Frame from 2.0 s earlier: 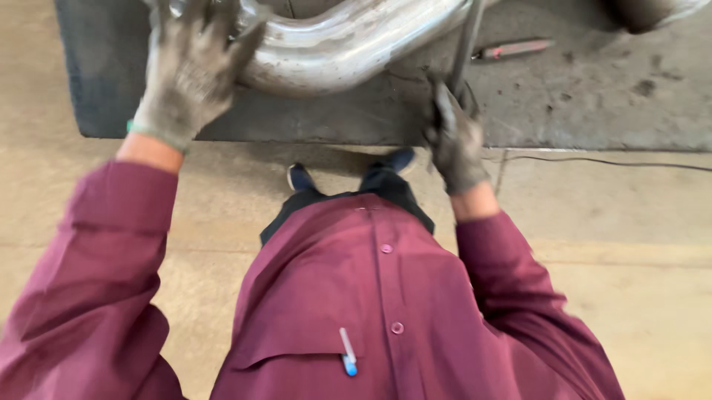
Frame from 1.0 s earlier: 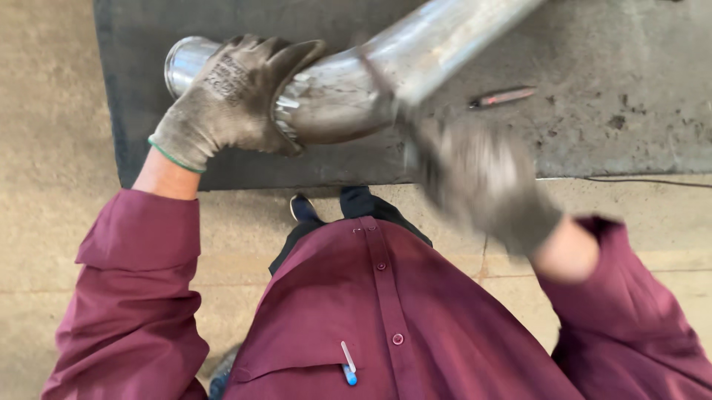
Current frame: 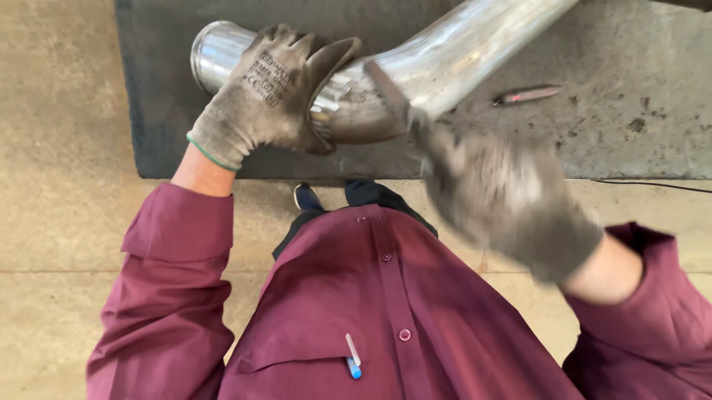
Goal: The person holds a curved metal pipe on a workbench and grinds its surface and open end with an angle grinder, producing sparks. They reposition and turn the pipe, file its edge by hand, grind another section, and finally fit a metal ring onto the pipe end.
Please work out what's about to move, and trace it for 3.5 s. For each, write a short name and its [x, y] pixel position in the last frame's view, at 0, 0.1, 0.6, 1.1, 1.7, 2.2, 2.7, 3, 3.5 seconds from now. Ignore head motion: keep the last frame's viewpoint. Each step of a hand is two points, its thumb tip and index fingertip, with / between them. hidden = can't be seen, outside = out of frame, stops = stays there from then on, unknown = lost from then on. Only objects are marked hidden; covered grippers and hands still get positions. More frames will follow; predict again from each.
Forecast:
bent metal pipe: [462, 47] [473, 36] [462, 42] [404, 23] [393, 12] outside outside outside outside
flat metal file: [395, 100] [410, 53] [386, 116] [446, 26] [421, 15] [351, 20] outside outside outside
left hand: [326, 149]/[351, 35] [323, 150]/[349, 36] [324, 146]/[351, 28] [334, 115]/outside [341, 79]/outside [288, 14]/outside outside outside outside
right hand: [447, 140]/[437, 88] [435, 126]/[430, 78] [437, 157]/[441, 119] [425, 122]/[437, 91] [422, 91]/[432, 50] [370, 95]/[368, 53] [381, 39]/[372, 15] [367, 33]/outside [370, 24]/outside

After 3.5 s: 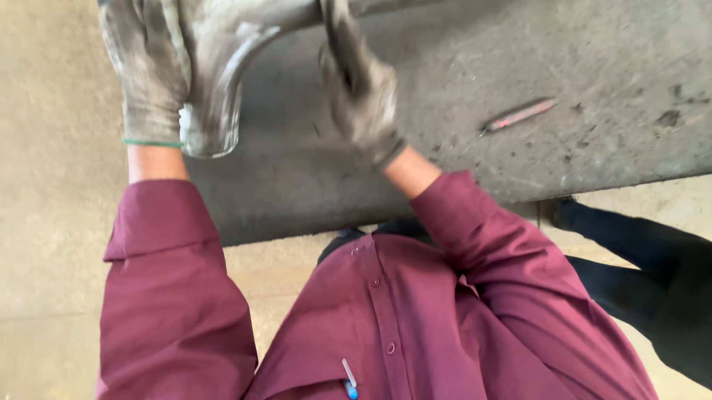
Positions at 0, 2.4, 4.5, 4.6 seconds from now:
bent metal pipe: [273, 13] [377, 46] hidden outside
flat metal file: [327, 13] hidden [591, 42] [582, 42]
left hand: [165, 12]/outside [291, 128]/[250, 96] unknown
right hand: [329, 82]/[337, 38] [608, 72]/[593, 81] [554, 104]/[580, 53] [549, 115]/[582, 70]

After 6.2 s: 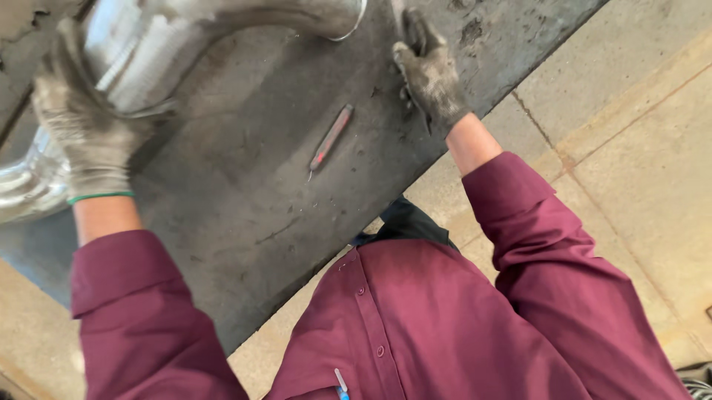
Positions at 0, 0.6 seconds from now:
bent metal pipe: [111, 78] [113, 49]
flat metal file: [398, 17] [424, 18]
left hand: [169, 113]/[60, 31] [153, 87]/[53, 13]
right hand: [396, 43]/outside outside

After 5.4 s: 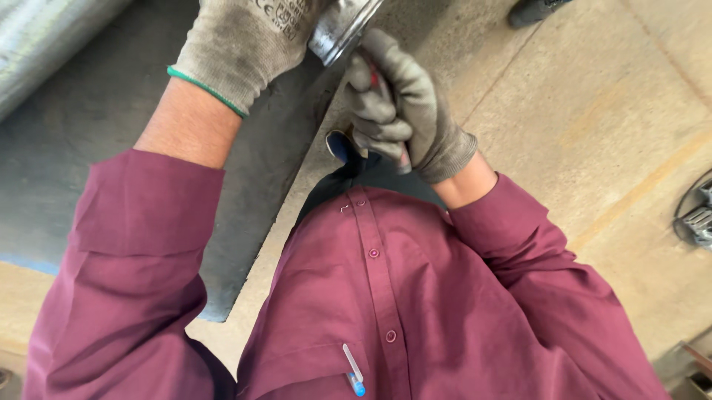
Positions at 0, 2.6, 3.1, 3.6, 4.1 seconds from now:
bent metal pipe: [44, 39] [29, 25] [20, 28] [3, 10] outside
red-handled deburring tool: [380, 98] [343, 70] [368, 15] [358, 72] hidden
left hand: [296, 12]/[305, 5] [265, 1]/outside outside outside outside
right hand: [382, 33]/[368, 85] outside/[361, 19] outside [340, 85]/[334, 42] outside

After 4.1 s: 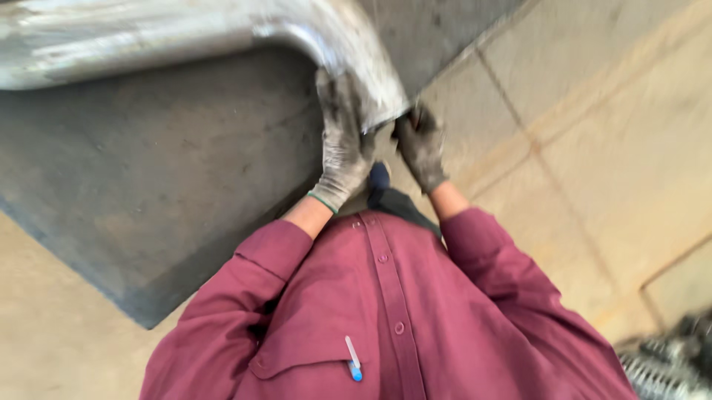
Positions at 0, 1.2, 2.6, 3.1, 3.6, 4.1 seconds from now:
bent metal pipe: [167, 31] [105, 87] hidden hidden hidden hidden
red-handled deburring tool: hidden [341, 36] [361, 20] outside outside outside
left hand: [372, 124]/[339, 77] [280, 196]/[230, 202] [83, 41]/[97, 32] [328, 119]/[313, 87] [285, 104]/[258, 95] [358, 26]/outside
right hand: [398, 105]/[402, 116] [364, 55]/[352, 22] [375, 37]/[376, 10] outside outside outside

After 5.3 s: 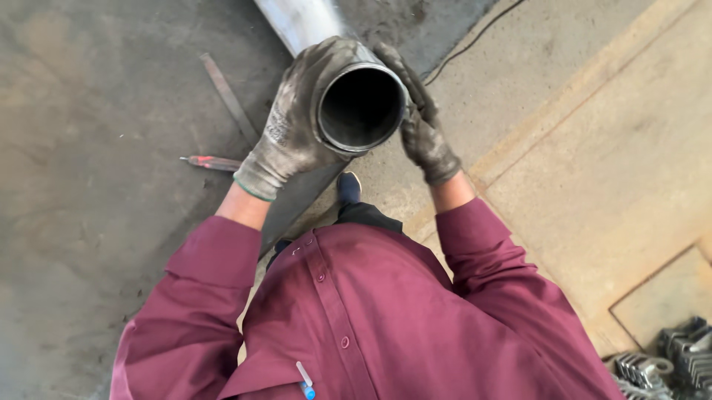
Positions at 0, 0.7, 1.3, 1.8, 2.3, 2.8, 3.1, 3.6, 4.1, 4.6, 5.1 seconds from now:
bent metal pipe: [306, 24] [182, 70] [54, 282] [5, 350] [70, 267] [54, 284] [65, 311] [69, 314] [65, 327] [71, 324] [79, 317]
left hand: [371, 137]/[348, 54] [308, 185]/[256, 111] [176, 375]/[103, 349] [174, 364]/[126, 351] [224, 339]/[158, 340] [238, 315]/[163, 309] [236, 334]/[146, 322] [227, 318]/[153, 288] [227, 314]/[151, 291] [229, 320]/[153, 293] [226, 321]/[146, 298]
right hand: [404, 113]/[400, 61] [305, 141]/[294, 87] [185, 343]/[128, 328] [183, 211]/[168, 180] [142, 199]/[136, 138] [109, 211]/[71, 166] [223, 241]/[198, 227] [208, 276]/[207, 250] [215, 349]/[170, 289] [226, 303]/[186, 303] [236, 291]/[213, 274]

